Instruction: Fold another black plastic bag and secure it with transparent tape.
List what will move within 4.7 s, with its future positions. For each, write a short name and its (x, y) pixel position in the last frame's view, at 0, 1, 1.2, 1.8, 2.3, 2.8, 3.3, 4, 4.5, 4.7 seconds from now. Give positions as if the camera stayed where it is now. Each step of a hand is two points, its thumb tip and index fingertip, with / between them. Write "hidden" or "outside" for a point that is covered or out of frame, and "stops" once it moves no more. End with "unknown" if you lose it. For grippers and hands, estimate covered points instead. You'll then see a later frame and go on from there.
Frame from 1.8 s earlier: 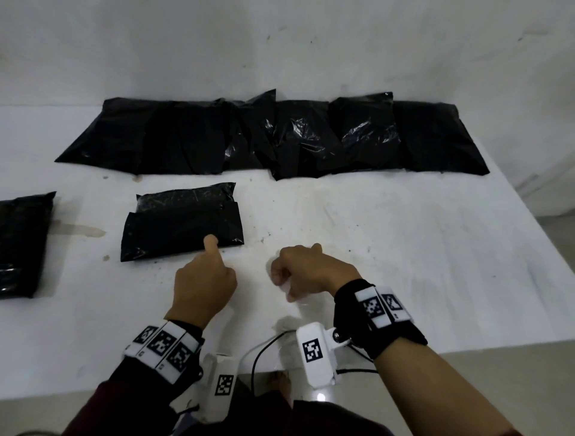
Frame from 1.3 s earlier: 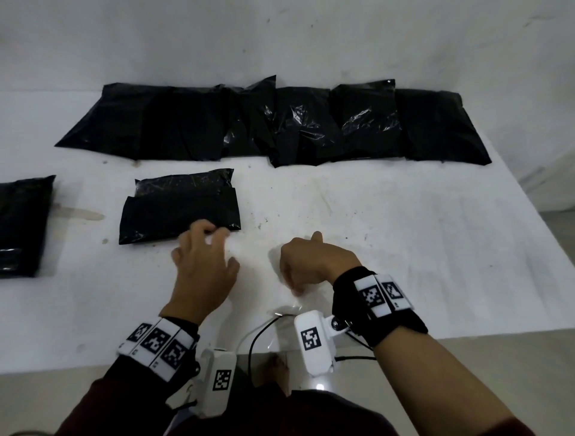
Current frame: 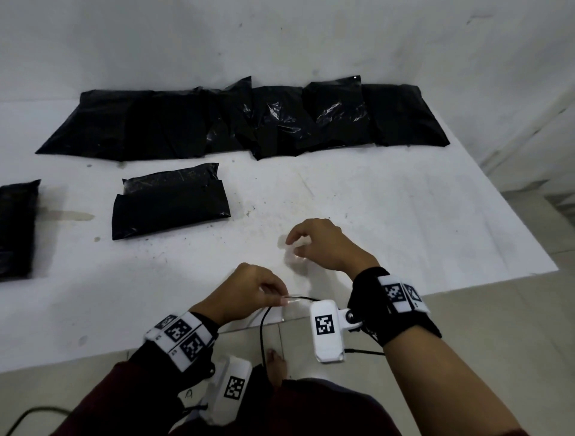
strip of transparent tape: (291, 283) (292, 292) (292, 289) (294, 286) (285, 287) (280, 303) (286, 328) (277, 218) (198, 144) (178, 139)
left hand: (286, 301)/(287, 297) (280, 305)/(282, 303) (277, 304)/(280, 301) (279, 290)/(281, 290) (280, 294)/(283, 296) (280, 313)/(283, 321) (287, 340)/(292, 348) (248, 192)/(257, 206) (198, 165)/(193, 144) (175, 153)/(167, 131)
right hand: (295, 253)/(287, 249) (299, 298)/(308, 297) (297, 295)/(304, 294) (305, 304)/(296, 288) (291, 300)/(289, 292) (291, 306)/(289, 308) (298, 333)/(292, 332) (279, 241)/(275, 239) (212, 177)/(218, 181) (192, 166)/(196, 168)

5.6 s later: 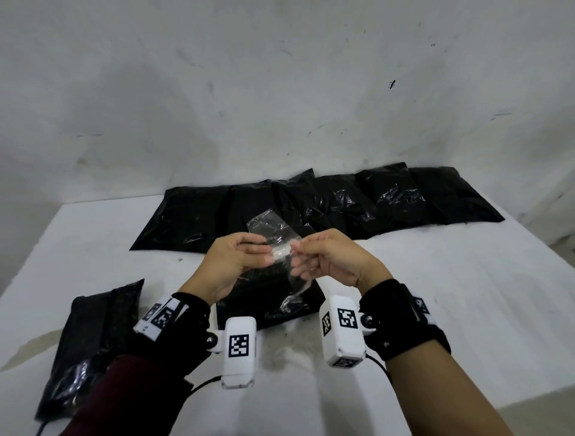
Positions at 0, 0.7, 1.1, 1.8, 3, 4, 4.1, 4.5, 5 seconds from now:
strip of transparent tape: (280, 249) (268, 267) (261, 269) (259, 262) (258, 282) (250, 273) (256, 273) (259, 283) (259, 290)
left hand: (270, 265)/(266, 242) (257, 285)/(256, 252) (243, 288)/(246, 252) (219, 292)/(235, 262) (198, 300)/(205, 289) (183, 264)/(185, 263) (184, 274)/(188, 273) (198, 292)/(198, 297) (199, 305)/(199, 310)
right hand: (289, 246)/(291, 257) (287, 283)/(285, 279) (285, 284)/(281, 275) (303, 245)/(299, 246) (306, 263)/(293, 246) (313, 266)/(313, 266) (316, 262)/(321, 266) (310, 263)/(319, 266) (304, 268)/(320, 270)

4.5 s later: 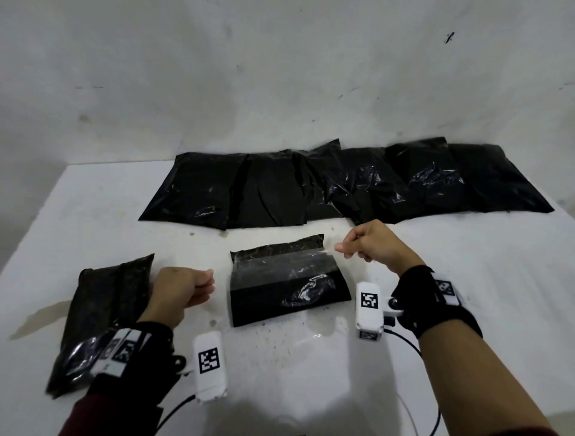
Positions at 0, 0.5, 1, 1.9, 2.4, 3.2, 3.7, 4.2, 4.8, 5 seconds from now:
black plastic bag: (287, 280) (287, 280) (287, 280) (287, 280) (287, 280) (302, 281) (302, 267) (296, 267) (300, 249) (299, 252)
strip of transparent tape: (277, 267) (276, 273) (277, 272) (296, 269) (298, 268) (325, 262) (311, 254) (308, 250) (297, 241) (297, 243)
left hand: (211, 272)/(211, 278) (212, 284)/(212, 291) (209, 281)/(202, 291) (317, 260)/(310, 232) (318, 261)/(309, 235) (326, 249)/(324, 244) (317, 240)/(323, 232) (315, 235)/(317, 229) (242, 222)/(233, 238) (258, 240)/(267, 251)
right hand: (335, 249)/(344, 253) (325, 253)/(343, 255) (323, 254)/(343, 257) (345, 255)/(351, 256) (352, 253)/(358, 253) (355, 249)/(358, 248) (323, 264)/(315, 260) (324, 232)/(319, 247) (333, 243)/(326, 246) (329, 248)/(318, 250)

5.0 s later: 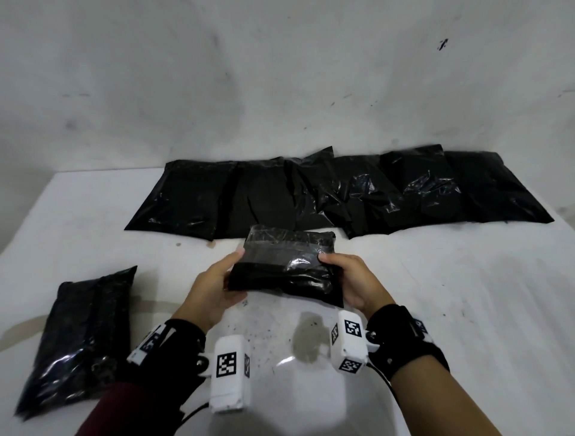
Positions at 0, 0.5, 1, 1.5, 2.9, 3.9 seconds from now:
black plastic bag: (287, 264) (286, 264) (272, 261) (272, 263) (273, 281) (273, 281)
strip of transparent tape: (284, 255) (277, 251) (256, 250) (258, 254) hidden hidden
left hand: (243, 252)/(253, 264) (251, 263)/(256, 264) (238, 242)/(251, 248) (243, 252)/(260, 254) (265, 271)/(261, 244) (268, 258)/(257, 233)
right hand: (317, 261)/(307, 262) (299, 231)/(311, 218) (251, 242)/(255, 232) (262, 218)/(259, 230) (271, 270)/(272, 241) (278, 255)/(300, 230)

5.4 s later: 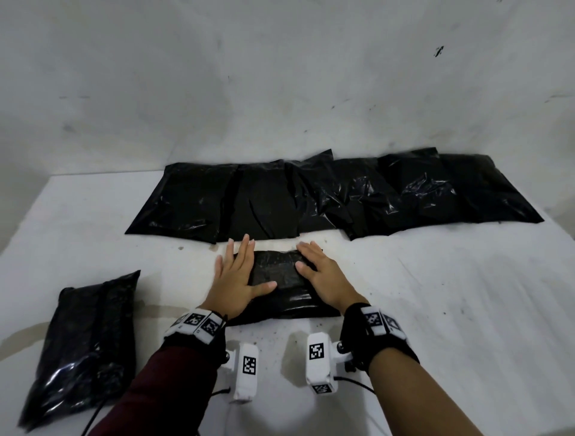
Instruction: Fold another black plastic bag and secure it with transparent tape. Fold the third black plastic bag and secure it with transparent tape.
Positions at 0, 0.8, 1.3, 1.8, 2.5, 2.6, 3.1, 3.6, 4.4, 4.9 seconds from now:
black plastic bag: (280, 285) (269, 300) (270, 302) (261, 307) (260, 307) (261, 303) (270, 284) (137, 192) (105, 199) (99, 200)
strip of transparent tape: (279, 275) (270, 281) (271, 295) (266, 300) (260, 307) (261, 301) (273, 272) (137, 183) (107, 184) (102, 199)
left hand: (275, 282)/(250, 238) (257, 274)/(245, 250) (263, 296)/(245, 250) (254, 293)/(233, 266) (220, 293)/(220, 284) (216, 297)/(214, 289) (253, 294)/(238, 284) (116, 206)/(100, 198) (127, 201)/(116, 189) (158, 217)/(140, 211)
right hand: (296, 265)/(297, 248) (276, 266)/(277, 244) (283, 274)/(274, 256) (264, 285)/(277, 260) (302, 284)/(299, 271) (317, 291)/(314, 275) (266, 300)/(292, 266) (129, 207)/(167, 174) (156, 192)/(164, 178) (209, 214)/(212, 216)

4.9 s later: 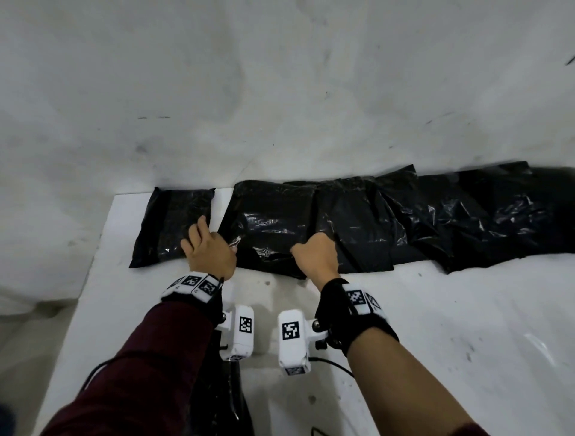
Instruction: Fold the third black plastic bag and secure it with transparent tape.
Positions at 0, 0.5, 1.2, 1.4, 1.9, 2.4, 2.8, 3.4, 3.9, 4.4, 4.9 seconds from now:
black plastic bag: (269, 227) (269, 208) (375, 212) (407, 223) (443, 322) (445, 355) (447, 362) (447, 368) stops
left hand: (236, 245)/(215, 237) (232, 213)/(221, 201) (309, 191)/(306, 173) (349, 205)/(331, 180) (391, 350)/(365, 310) (381, 406)/(389, 409) (383, 414)/(392, 423) (436, 398)/(394, 335) (432, 411)/(392, 344) (420, 427)/(381, 359) (341, 381)/(355, 356)
right hand: (298, 247)/(305, 252) (300, 200)/(305, 202) (430, 192)/(438, 191) (464, 200)/(472, 198) (482, 333)/(484, 327) (494, 377)/(498, 388) (490, 389)/(505, 402) (433, 384)/(417, 337) (465, 395)/(447, 348) (462, 410)/(441, 353) (499, 359)/(478, 341)

